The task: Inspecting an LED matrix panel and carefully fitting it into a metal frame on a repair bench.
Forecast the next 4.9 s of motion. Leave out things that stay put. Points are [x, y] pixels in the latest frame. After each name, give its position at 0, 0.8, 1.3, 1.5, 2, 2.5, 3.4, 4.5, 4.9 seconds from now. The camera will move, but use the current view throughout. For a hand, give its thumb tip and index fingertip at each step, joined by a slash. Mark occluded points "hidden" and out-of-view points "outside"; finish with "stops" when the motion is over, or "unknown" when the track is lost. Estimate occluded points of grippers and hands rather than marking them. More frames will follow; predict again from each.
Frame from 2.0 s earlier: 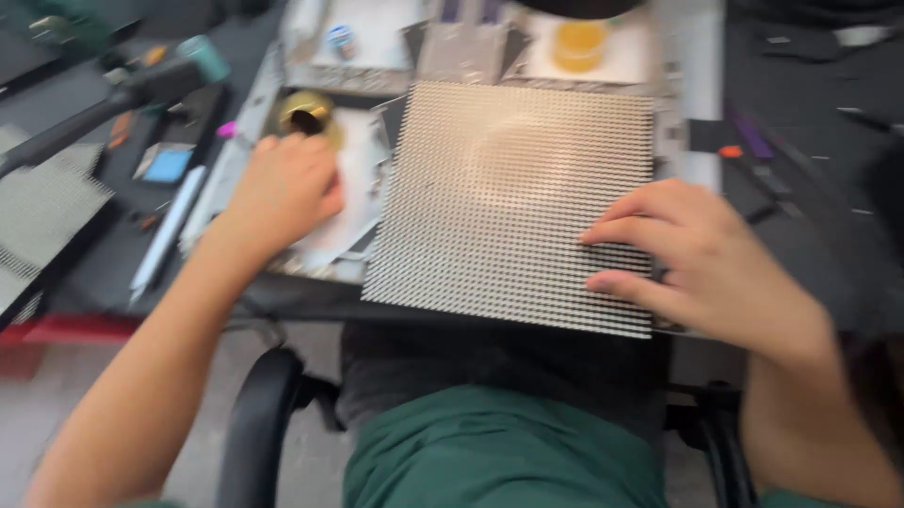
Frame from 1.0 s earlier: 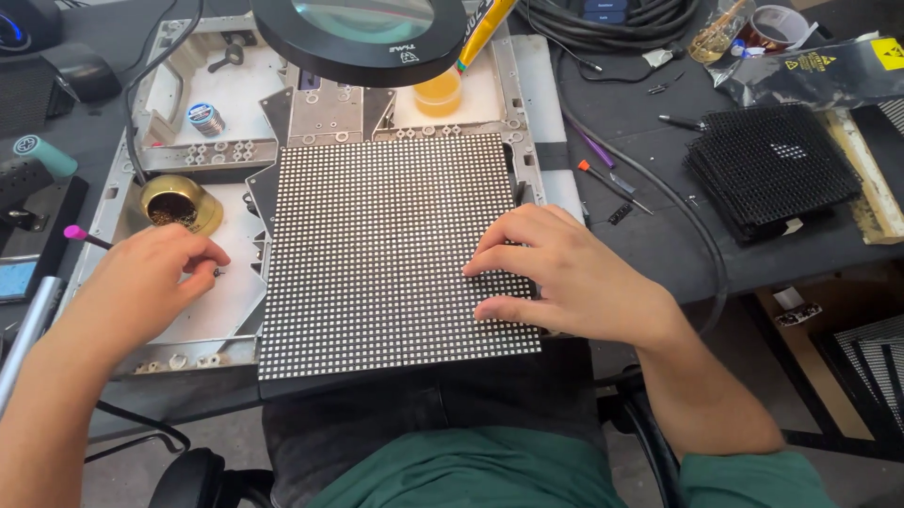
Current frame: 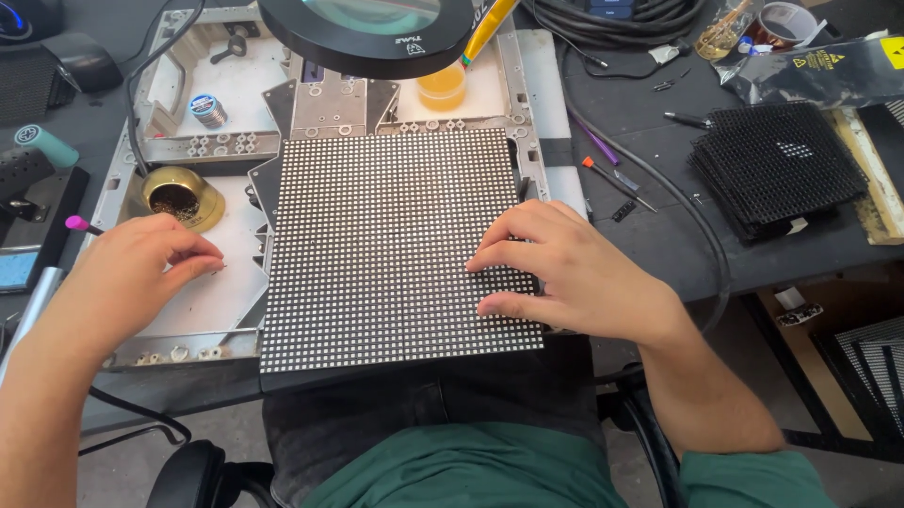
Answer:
tiny black screw: hidden hidden hidden hidden hidden hidden hidden [369, 268] [401, 266]
left hand: [211, 265]/[213, 266] [215, 261]/[204, 254] [338, 276]/[327, 273] [344, 273]/[338, 271] [335, 271]/[342, 278] [311, 281]/[322, 269] [196, 261]/[198, 266] [362, 270]/[351, 273] [391, 261]/[378, 271]

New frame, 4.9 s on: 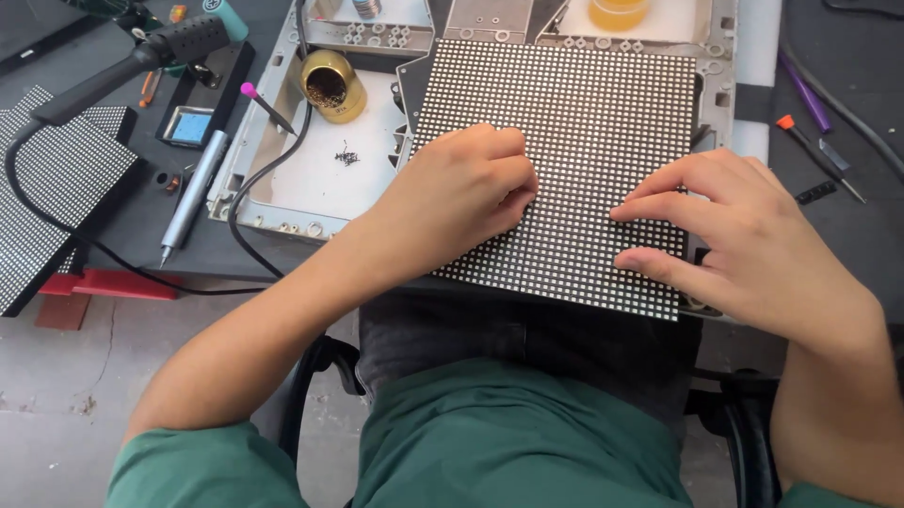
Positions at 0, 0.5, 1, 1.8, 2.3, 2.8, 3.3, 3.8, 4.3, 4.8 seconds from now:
tiny black screw: hidden hidden hidden hidden hidden [391, 199] [391, 215] [392, 220] hidden hidden
left hand: [528, 188]/[511, 195] [504, 183]/[499, 210] [492, 195]/[501, 203] [337, 130]/[333, 138] [339, 120]/[328, 130] [382, 203]/[376, 207] [377, 220]/[373, 223] [377, 220]/[371, 224] [370, 226]/[380, 226] [342, 194]/[349, 185]

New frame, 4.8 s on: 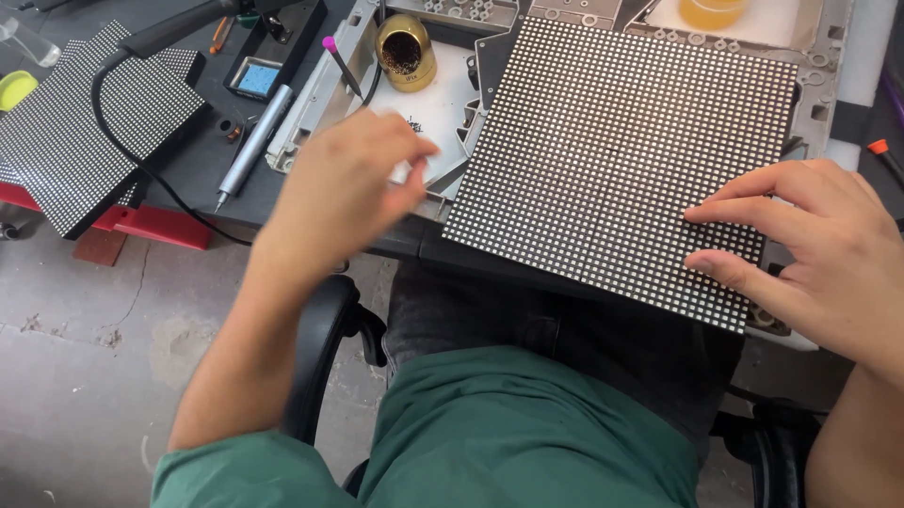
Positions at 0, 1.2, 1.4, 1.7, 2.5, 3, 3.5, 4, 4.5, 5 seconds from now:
tiny black screw: hidden hidden hidden hidden hidden hidden hidden [422, 131] [491, 127] hidden
left hand: [419, 163]/[426, 154] [428, 111]/[418, 111] [480, 172]/[471, 171] [491, 191]/[480, 191] [501, 197]/[481, 203] [454, 153]/[460, 147] [419, 128]/[412, 131] [408, 111]/[403, 106] [466, 118]/[482, 126] [538, 204]/[553, 218]

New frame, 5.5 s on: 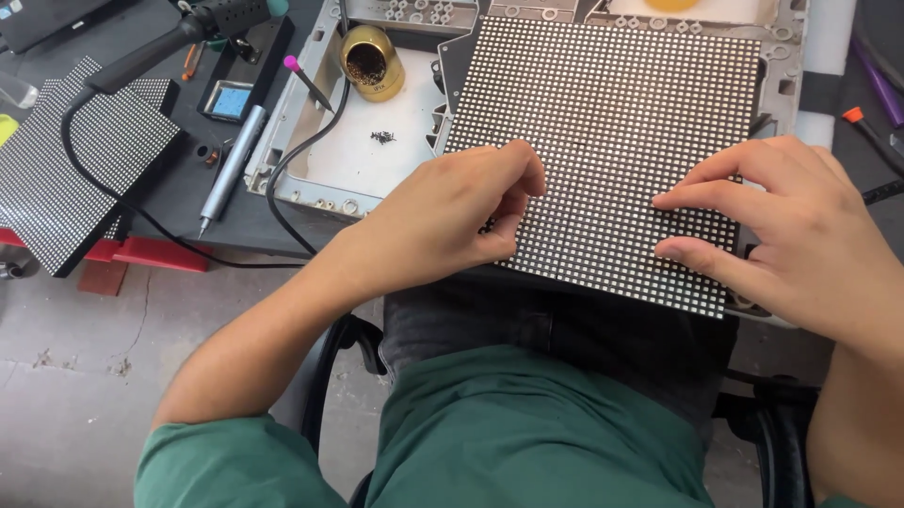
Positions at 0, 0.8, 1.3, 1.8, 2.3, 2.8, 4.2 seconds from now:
left hand: [505, 218]/[526, 200] [512, 212]/[528, 200] [503, 213]/[535, 200] [483, 225]/[524, 207] [478, 219]/[511, 197] [381, 128]/[388, 118] [386, 125]/[381, 136]

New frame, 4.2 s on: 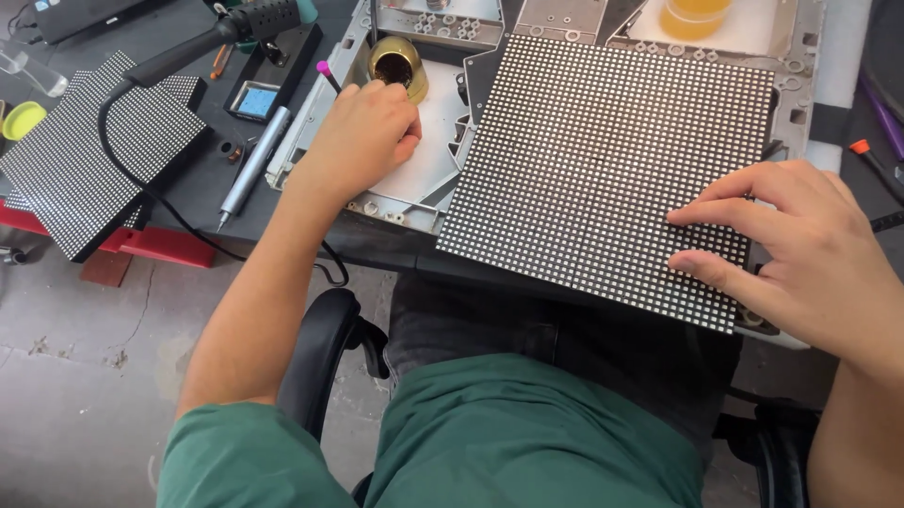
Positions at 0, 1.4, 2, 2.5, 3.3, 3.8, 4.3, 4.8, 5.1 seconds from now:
tiny black screw: hidden hidden hidden hidden hidden hidden [440, 212] [440, 240] [441, 243]
left hand: [409, 133]/[403, 142] [562, 222]/[569, 225] [570, 226]/[571, 240] [547, 240]/[561, 258] [398, 121]/[404, 129] [398, 118]/[384, 125] [432, 208]/[429, 209] [426, 237]/[425, 240] [422, 237]/[420, 245]

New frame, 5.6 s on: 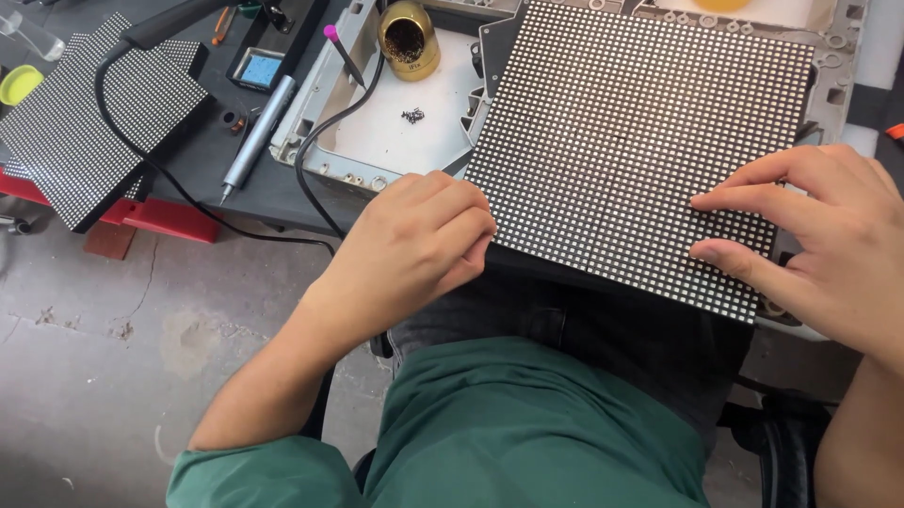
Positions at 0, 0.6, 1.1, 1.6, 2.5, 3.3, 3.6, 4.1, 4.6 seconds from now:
tiny black screw: hidden hidden hidden hidden hidden hidden [413, 71] [431, 88] [548, 223]
left hand: [475, 226]/[474, 236] [476, 228]/[471, 241] [472, 244]/[476, 243] [455, 225]/[466, 209] [403, 101]/[400, 104] [408, 96]/[402, 95] [394, 81]/[406, 75] [416, 86]/[429, 87] [524, 208]/[539, 220]

